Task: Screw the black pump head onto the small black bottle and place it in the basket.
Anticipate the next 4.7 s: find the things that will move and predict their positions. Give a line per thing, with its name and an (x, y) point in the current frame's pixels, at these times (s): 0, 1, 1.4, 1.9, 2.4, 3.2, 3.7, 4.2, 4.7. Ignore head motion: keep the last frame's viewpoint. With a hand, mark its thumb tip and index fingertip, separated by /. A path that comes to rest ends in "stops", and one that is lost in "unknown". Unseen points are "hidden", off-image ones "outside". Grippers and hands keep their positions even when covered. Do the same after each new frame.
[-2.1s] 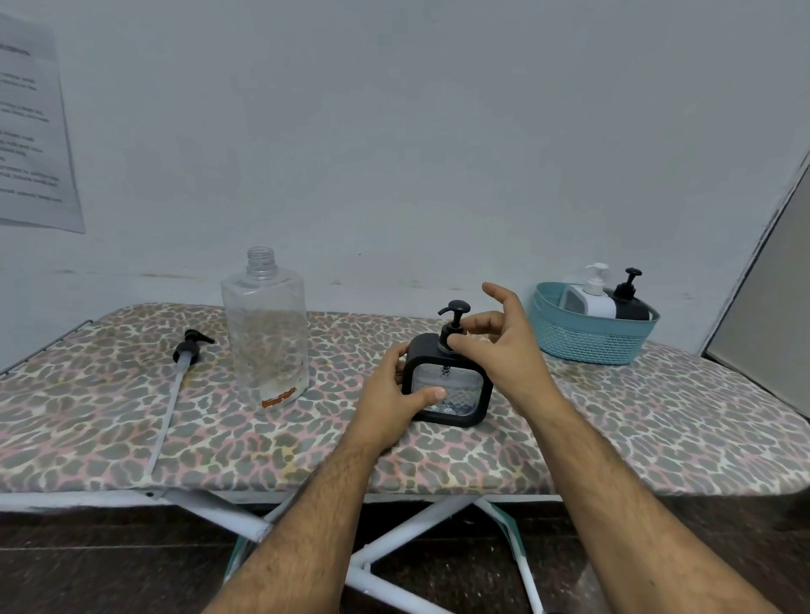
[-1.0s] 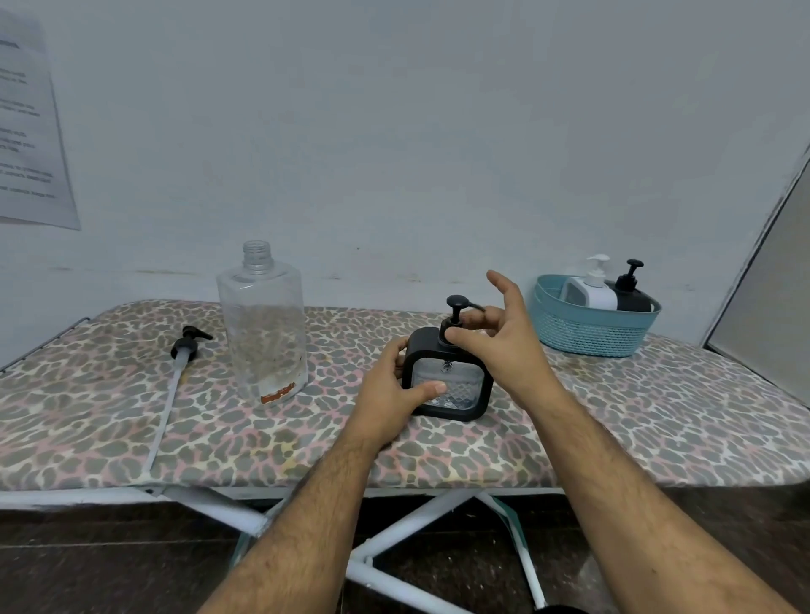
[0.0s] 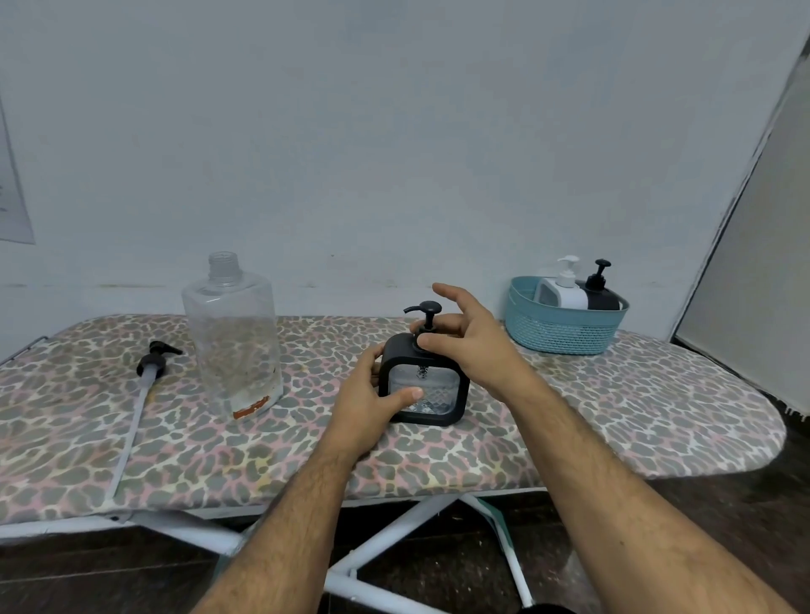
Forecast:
small black bottle with clear window: (424, 381) (426, 381) (423, 380) (422, 381) (428, 380) (490, 314) (549, 256) (543, 281) (535, 293)
small black pump head: (429, 319) (430, 319) (431, 319) (431, 320) (433, 322) (513, 257) (567, 205) (551, 237) (544, 262)
left hand: (421, 389)/(395, 345) (423, 391)/(397, 347) (424, 390)/(396, 347) (424, 393)/(397, 352) (423, 392)/(398, 347) (468, 340)/(437, 307) (534, 320)/(501, 288) (545, 330)/(526, 306) (551, 330)/(521, 300)
right hand: (420, 339)/(433, 287) (424, 342)/(433, 292) (411, 333)/(434, 300) (418, 331)/(442, 313) (434, 359)/(450, 321) (500, 310)/(514, 298) (547, 244)/(567, 246) (535, 269)/(561, 270) (529, 291)/(558, 294)

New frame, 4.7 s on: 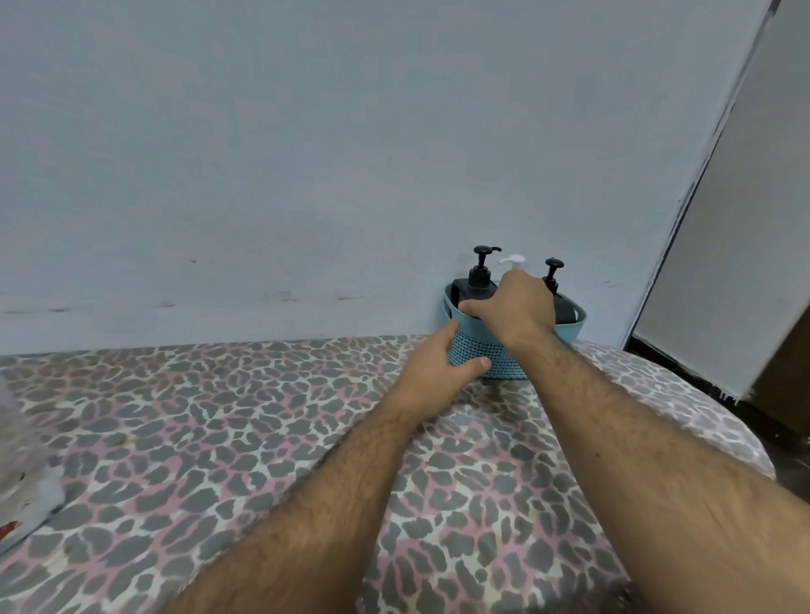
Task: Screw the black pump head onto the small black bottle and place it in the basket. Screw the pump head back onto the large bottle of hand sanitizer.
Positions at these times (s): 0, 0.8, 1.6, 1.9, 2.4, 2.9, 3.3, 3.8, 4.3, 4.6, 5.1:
large clear sanitizer bottle: (18, 462) (18, 462) (18, 462) (18, 462) (18, 462) outside (4, 422) (162, 448) (221, 480) (217, 489) (215, 487)
left hand: (490, 357)/(454, 314) (479, 367)/(460, 324) (305, 479)/(284, 401) (39, 565)/(61, 499) outside outside outside outside unknown
right hand: (463, 301)/(499, 306) (497, 303)/(490, 308) (384, 414)/(392, 398) (203, 474)/(227, 442) outside/(30, 342) outside outside/(28, 349) (7, 550)/(184, 371) outside/(261, 424) outside/(257, 433) outside/(265, 424)

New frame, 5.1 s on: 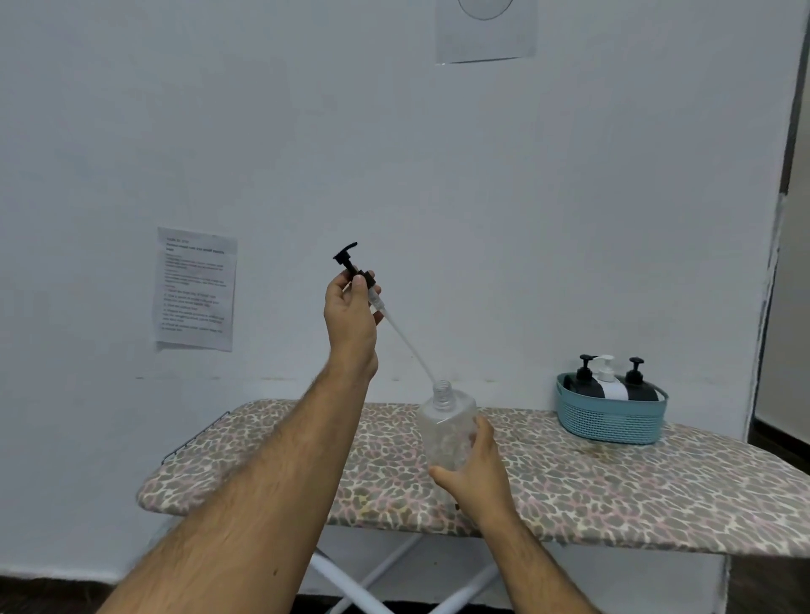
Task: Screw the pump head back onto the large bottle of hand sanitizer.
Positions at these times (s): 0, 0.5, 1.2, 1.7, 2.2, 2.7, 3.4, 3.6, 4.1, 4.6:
large clear sanitizer bottle: (448, 442) (448, 442) (452, 441) (455, 445) (463, 444) stops
black pump head with long tube: (362, 277) (418, 335) (445, 374) (449, 375) (464, 373) stops
left hand: (357, 279)/(360, 272) (416, 337)/(418, 325) (447, 377)/(445, 365) (448, 374)/(453, 365) (477, 365)/(468, 369) (467, 371)/(465, 361) (456, 370)/(468, 366) (485, 369)/(480, 370) (460, 372)/(471, 368) (473, 377)/(466, 364)
right hand: (426, 469)/(473, 410) (429, 468)/(472, 414) (428, 463)/(474, 413) (427, 455)/(471, 411) (435, 431)/(480, 397) (441, 432)/(486, 399) stops

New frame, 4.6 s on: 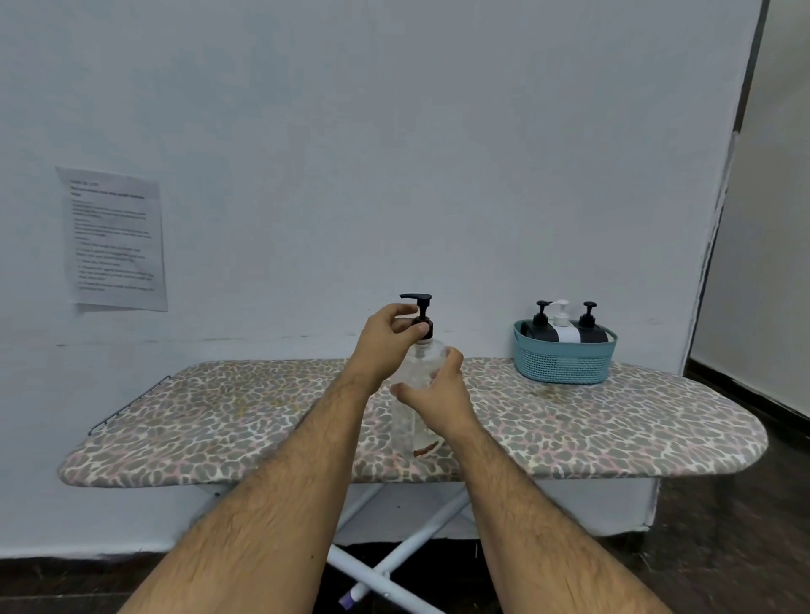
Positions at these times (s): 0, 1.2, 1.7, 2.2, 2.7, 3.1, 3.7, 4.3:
left hand: (426, 324)/(419, 311) (436, 324)/(404, 301) (440, 321)/(415, 305) (430, 327)/(409, 308) (437, 327)/(424, 322) (434, 327)/(427, 324) (424, 330)/(424, 321) (412, 395)/(393, 369)
right hand: (391, 383)/(443, 346) (386, 383)/(440, 345) (388, 385)/(440, 345) (390, 385)/(443, 345) (387, 384)/(441, 345) (391, 381)/(440, 343) (393, 390)/(438, 344) (419, 402)/(438, 369)

